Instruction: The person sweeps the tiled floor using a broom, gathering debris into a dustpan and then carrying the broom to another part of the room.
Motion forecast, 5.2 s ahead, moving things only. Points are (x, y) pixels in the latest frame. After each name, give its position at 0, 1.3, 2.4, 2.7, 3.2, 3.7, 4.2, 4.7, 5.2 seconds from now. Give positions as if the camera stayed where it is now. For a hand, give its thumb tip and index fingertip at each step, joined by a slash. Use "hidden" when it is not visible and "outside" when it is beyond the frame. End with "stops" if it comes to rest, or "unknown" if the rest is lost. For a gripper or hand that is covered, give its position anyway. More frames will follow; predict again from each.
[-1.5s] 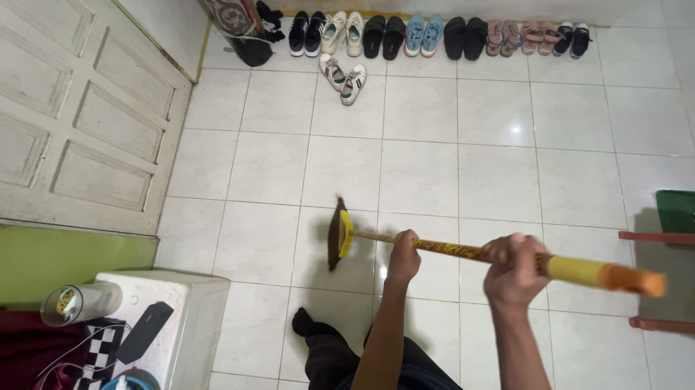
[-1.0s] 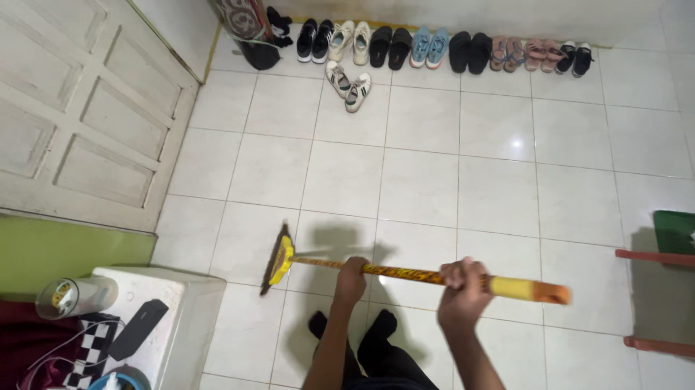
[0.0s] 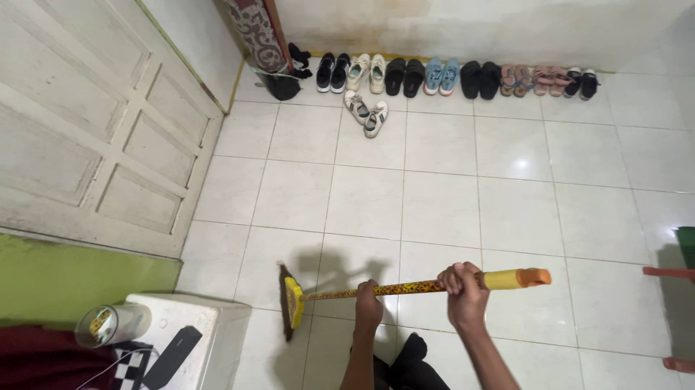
yellow broom with patterned handle: (387, 289) (396, 279) (416, 250) (432, 232) (414, 261) (443, 230) (397, 271) (449, 218) (423, 260)
left hand: (372, 295)/(376, 282) (386, 284)/(391, 274) (399, 258)/(402, 253) (415, 243)/(414, 235) (399, 274)/(397, 267) (425, 241)/(424, 231) (382, 285)/(380, 275) (426, 230)/(426, 222) (406, 270)/(407, 261)
right hand: (457, 263)/(465, 286) (467, 268)/(468, 295) (478, 220)/(488, 239) (514, 176)/(526, 197) (471, 210)/(485, 226) (525, 166)/(542, 187) (450, 222)/(465, 234) (529, 168)/(540, 189) (491, 210)/(506, 227)

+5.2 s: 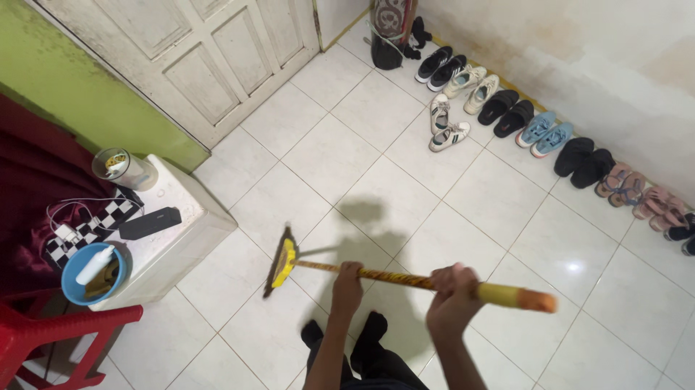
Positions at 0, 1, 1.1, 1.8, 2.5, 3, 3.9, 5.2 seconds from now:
yellow broom with patterned handle: (371, 274) (355, 278) (344, 282) (373, 284) (317, 290) (371, 280) (363, 250) (362, 225)
left hand: (359, 275)/(365, 268) (351, 276)/(350, 268) (341, 282)/(339, 276) (374, 280)/(370, 275) (318, 283)/(315, 280) (373, 276)/(369, 269) (358, 248)/(353, 244) (357, 237)/(352, 229)
right hand: (457, 270)/(457, 295) (443, 265)/(445, 290) (424, 270)/(426, 294) (459, 292)/(456, 324) (376, 291)/(374, 315) (462, 292)/(460, 325) (420, 229)/(428, 251) (419, 166)/(432, 183)

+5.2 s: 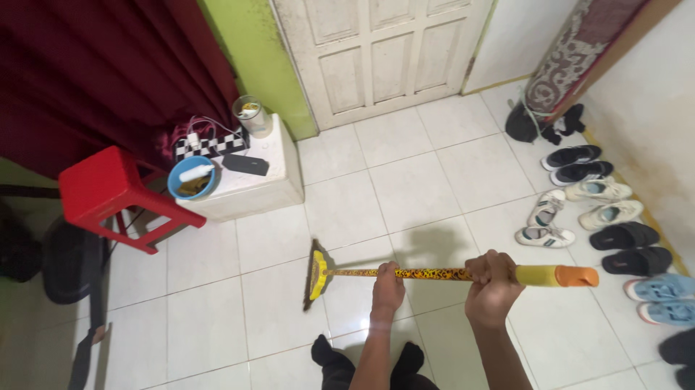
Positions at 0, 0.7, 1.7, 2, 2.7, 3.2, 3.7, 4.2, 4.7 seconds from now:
yellow broom with patterned handle: (406, 273) (400, 275) (427, 277) (440, 274) (419, 292) (460, 295) (407, 306) (456, 300) (366, 327)
left hand: (397, 279)/(397, 269) (392, 280)/(392, 272) (411, 282)/(415, 270) (421, 281)/(428, 270) (402, 294)/(404, 285) (443, 296)/(446, 292) (394, 308)/(396, 300) (452, 295)/(449, 290) (359, 325)/(361, 316)
right hand: (489, 255)/(493, 278) (461, 252)/(470, 273) (503, 263)/(505, 282) (546, 251)/(551, 275) (493, 280)/(490, 296) (583, 295)/(580, 318) (483, 296)/(485, 312) (570, 303)/(570, 328) (446, 323)/(442, 339)

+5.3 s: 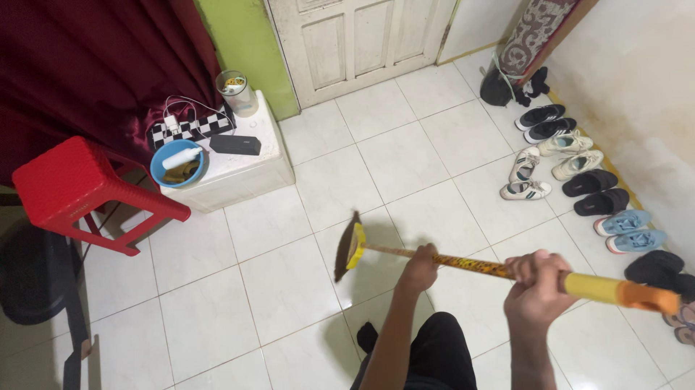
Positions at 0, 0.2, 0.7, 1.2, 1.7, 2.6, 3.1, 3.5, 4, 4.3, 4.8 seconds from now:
yellow broom with patterned handle: (446, 260) (457, 259) (395, 283) (489, 280) (434, 289) (564, 359) (462, 338) (546, 373) (480, 338) (423, 304) (449, 341)
left hand: (437, 260)/(435, 255) (448, 265)/(442, 257) (384, 288)/(381, 283) (476, 282)/(471, 278) (413, 293)/(416, 284) (524, 345)/(526, 340) (428, 328)/(436, 316) (507, 356)/(514, 351) (446, 322)/(458, 315) (395, 292)/(408, 287) (425, 324)/(436, 322)
right hand: (543, 253)/(540, 279) (580, 250)/(579, 279) (482, 265)/(487, 283) (622, 286)/(621, 315) (537, 289)/(536, 305) outside (564, 373)/outside outside outside (504, 366)/(494, 375) outside

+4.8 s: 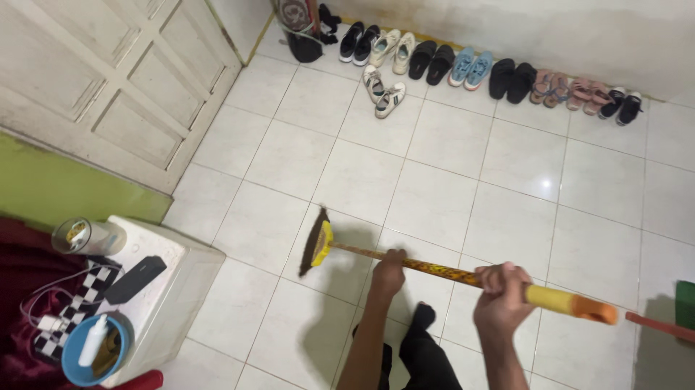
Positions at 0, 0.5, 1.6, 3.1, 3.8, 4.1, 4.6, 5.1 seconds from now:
yellow broom with patterned handle: (414, 264) (387, 241) (403, 179) (335, 178) (368, 212) (359, 195) (357, 144) (355, 126)
left hand: (395, 265)/(400, 256) (364, 242)/(372, 234) (388, 189)/(398, 182) (330, 184)/(335, 183) (364, 217)/(372, 218) (354, 201)/(367, 199) (354, 151)/(365, 154) (353, 141)/(362, 142)
right hand: (503, 266)/(502, 290) (476, 244)/(476, 264) (504, 178)/(492, 196) (369, 188)/(353, 198) (432, 260)/(402, 273) (426, 248)/(405, 257) (400, 182)/(383, 192) (371, 132)/(350, 138)

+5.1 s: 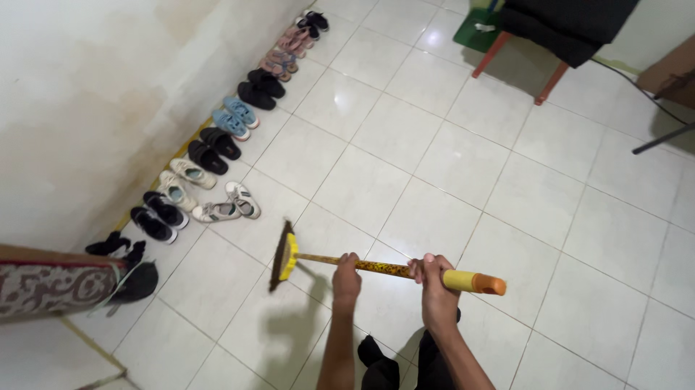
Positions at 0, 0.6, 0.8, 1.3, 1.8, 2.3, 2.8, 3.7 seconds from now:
yellow broom with patterned handle: (366, 265) (359, 267) (356, 268) (379, 264) (401, 272) (458, 282) (389, 279) (443, 279)
left hand: (352, 270)/(357, 261) (348, 271)/(354, 259) (344, 276)/(348, 264) (368, 268)/(374, 259) (388, 272)/(394, 262) (444, 282)/(447, 277) (369, 287)/(373, 275) (418, 287)/(421, 280)
right hand: (429, 254)/(429, 278) (438, 255)/(434, 273) (421, 251)/(418, 273) (470, 253)/(468, 277) (484, 279)/(476, 295) (613, 297)/(599, 332) (463, 264)/(462, 285) (531, 234)/(536, 252)

